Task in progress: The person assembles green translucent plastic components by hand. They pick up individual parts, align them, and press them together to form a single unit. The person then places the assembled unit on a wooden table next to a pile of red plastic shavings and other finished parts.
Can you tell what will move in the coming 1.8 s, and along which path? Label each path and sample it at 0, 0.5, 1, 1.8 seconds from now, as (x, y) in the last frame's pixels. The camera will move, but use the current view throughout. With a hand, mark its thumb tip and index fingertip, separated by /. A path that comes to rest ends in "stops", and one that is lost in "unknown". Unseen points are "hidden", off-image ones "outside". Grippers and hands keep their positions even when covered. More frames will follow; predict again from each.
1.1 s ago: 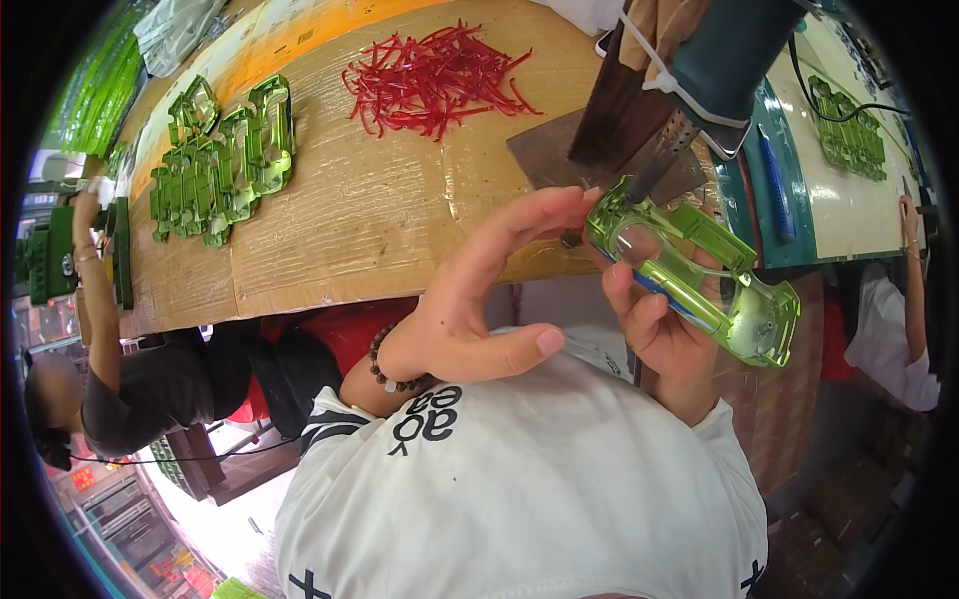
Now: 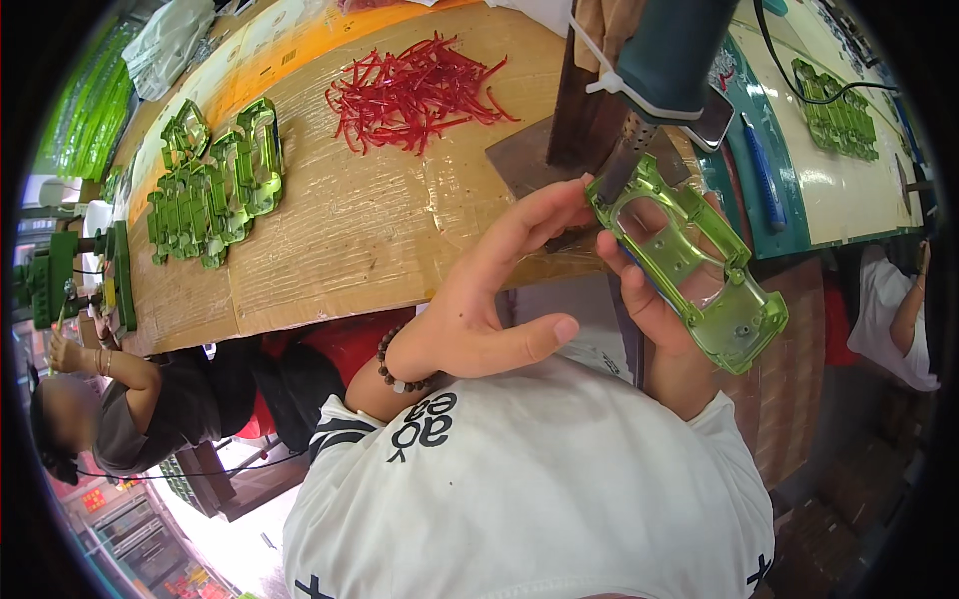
green plastic toy car shell: (688, 262) (682, 268) (672, 274) (847, 126)
left hand: (569, 327)/(573, 184) (566, 333)/(568, 187) (554, 306)/(543, 184) (316, 216)/(277, 178)
right hand: (709, 190)/(628, 180) (703, 192)/(631, 179) (705, 205)/(635, 194) (816, 103)/(832, 101)

